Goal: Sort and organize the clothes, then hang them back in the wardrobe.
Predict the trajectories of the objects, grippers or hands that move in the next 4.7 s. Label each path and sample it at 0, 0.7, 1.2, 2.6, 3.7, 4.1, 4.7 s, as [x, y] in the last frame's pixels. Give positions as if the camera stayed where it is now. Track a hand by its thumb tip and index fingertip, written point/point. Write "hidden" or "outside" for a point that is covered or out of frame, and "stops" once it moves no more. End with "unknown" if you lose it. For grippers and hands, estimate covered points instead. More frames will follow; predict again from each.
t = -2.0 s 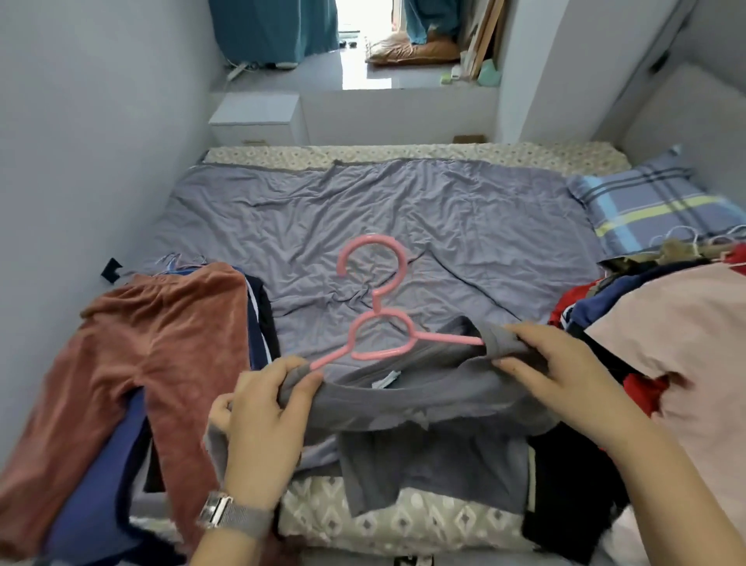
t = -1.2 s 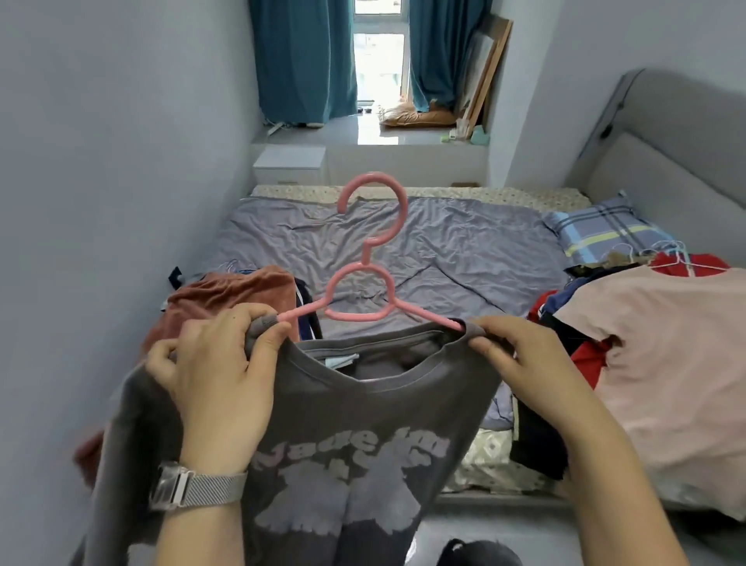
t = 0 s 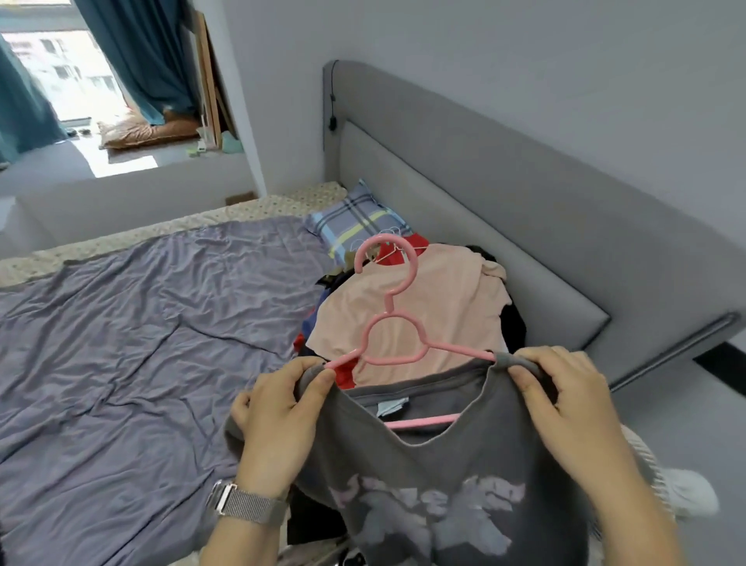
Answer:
gray printed shirt on pink hanger: [431, 490] [422, 324] [417, 315] [413, 331] [413, 331] hidden hidden
left hand: [331, 361]/[337, 362] [377, 196]/[374, 205] [361, 263]/[359, 252] [326, 296]/[317, 284] [70, 554]/[68, 522] outside outside
right hand: [511, 364]/[501, 364] [492, 203]/[484, 200] [450, 227]/[448, 228] [385, 274]/[376, 279] [232, 424]/[225, 423] outside outside

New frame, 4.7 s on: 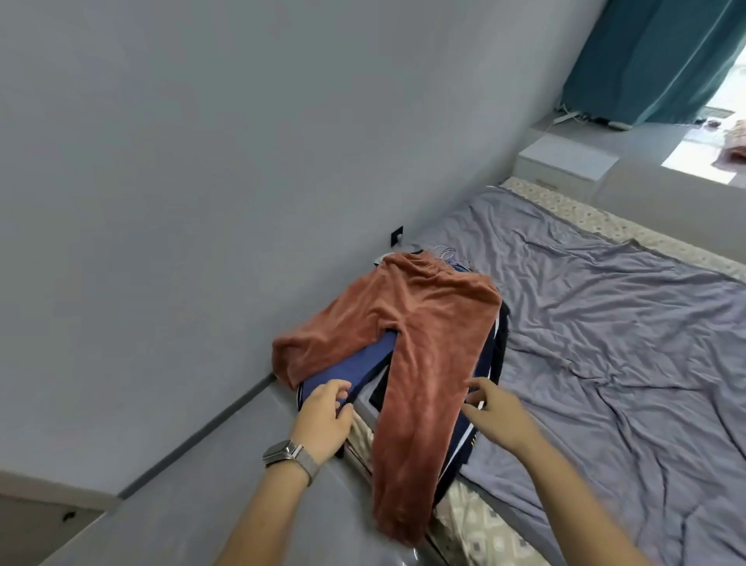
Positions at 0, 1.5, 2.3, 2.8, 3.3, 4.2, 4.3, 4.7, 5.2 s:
rust fleece pants on blue hanger: [420, 327] [420, 327] [420, 324] [413, 311] [400, 331] [409, 297] [407, 289] [407, 318] [419, 525]
blue pants on pink hanger: [350, 368] [350, 368] [350, 368] [350, 368] [441, 323] [451, 283] [454, 276] [465, 306] outside
left hand: [348, 402]/[351, 382] [382, 268]/[387, 267] [424, 271]/[424, 259] [416, 253]/[426, 248] [426, 267]/[420, 267] [418, 221]/[417, 227] [419, 214]/[420, 221] [438, 219]/[429, 239] [493, 520]/[473, 487]
right hand: [461, 402]/[463, 383] [427, 282]/[444, 275] [429, 302]/[442, 287] [457, 299]/[486, 284] [442, 309]/[436, 295] [449, 260]/[458, 269] [452, 250]/[459, 255] [466, 275]/[474, 296] outside

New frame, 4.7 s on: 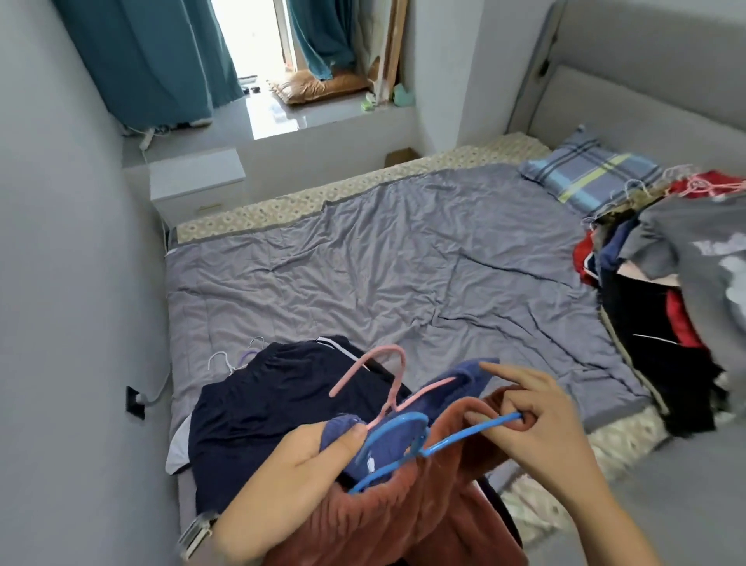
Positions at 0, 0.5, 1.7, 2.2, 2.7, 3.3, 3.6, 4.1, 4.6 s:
rust fleece pants on blue hanger: [408, 519] outside hidden hidden hidden hidden hidden hidden hidden
blue pants on pink hanger: [414, 414] outside hidden hidden hidden hidden hidden hidden hidden
left hand: [374, 418]/[372, 443] outside unknown
right hand: [466, 420]/[508, 432] outside unknown

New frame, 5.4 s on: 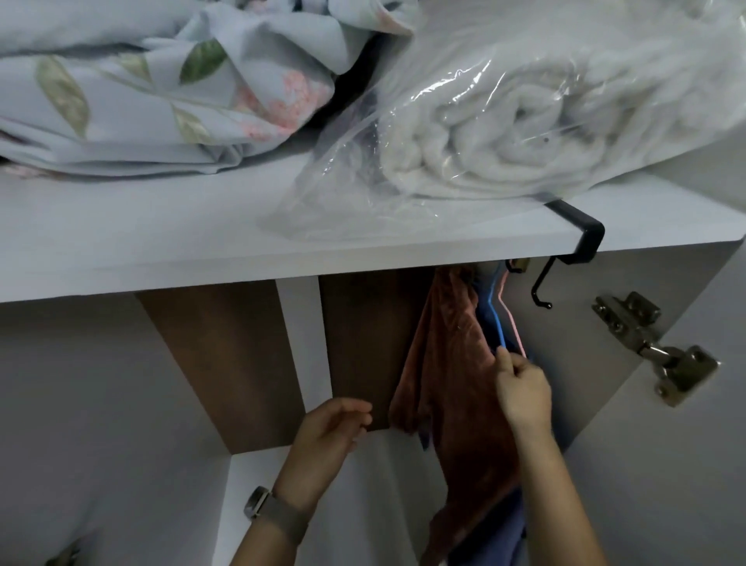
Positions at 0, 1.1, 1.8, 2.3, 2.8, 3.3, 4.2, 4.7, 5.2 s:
left hand: [357, 412]/[374, 406] outside unknown
right hand: [502, 348]/[489, 370] outside unknown

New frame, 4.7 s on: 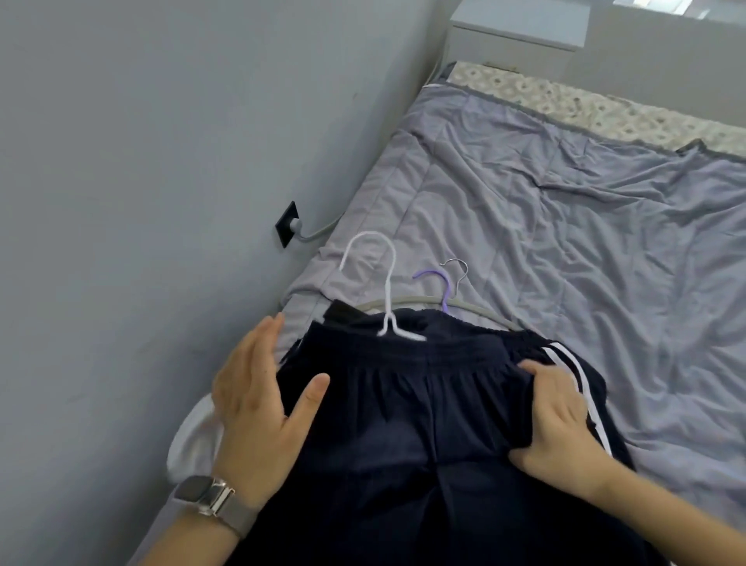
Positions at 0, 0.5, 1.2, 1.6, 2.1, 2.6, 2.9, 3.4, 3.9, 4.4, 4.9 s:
navy striped pants on white hanger: [420, 449] [411, 508] outside outside hidden hidden hidden hidden hidden hidden hidden
dark striped pants on purple hanger: [559, 373] [445, 368] [423, 441] outside hidden hidden hidden hidden hidden hidden hidden
left hand: [324, 374]/[291, 317] [357, 414]/[355, 395] [402, 533]/[386, 466] unknown
right hand: [511, 453]/[512, 366] [495, 357]/[505, 313] outside unknown

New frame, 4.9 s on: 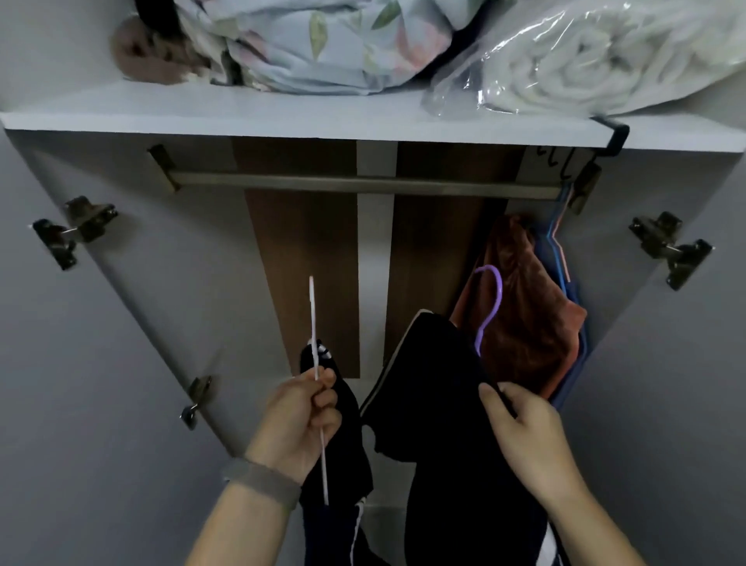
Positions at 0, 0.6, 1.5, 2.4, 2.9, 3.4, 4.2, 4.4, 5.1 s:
navy striped pants on white hanger: [336, 467] [360, 361] [364, 318] [402, 347] [395, 348] [433, 350] [482, 334] [476, 331] [469, 331]
dark striped pants on purple hanger: [460, 455] [494, 326] [503, 265] stops
left hand: [327, 384]/[330, 373] [343, 298]/[343, 285] [380, 278]/[391, 272] [323, 290]/[330, 286] [356, 294]/[360, 291] [380, 270]/[371, 259] [350, 310]/[359, 297] [365, 307]/[376, 294] [426, 340]/[442, 325]
right hand: [479, 385]/[475, 412] [535, 246]/[544, 267] [415, 306]/[409, 293] [453, 294]/[453, 304] [450, 293]/[448, 303] [497, 305]/[502, 311] [515, 285]/[526, 286] [514, 295]/[522, 288] [530, 376]/[529, 385]

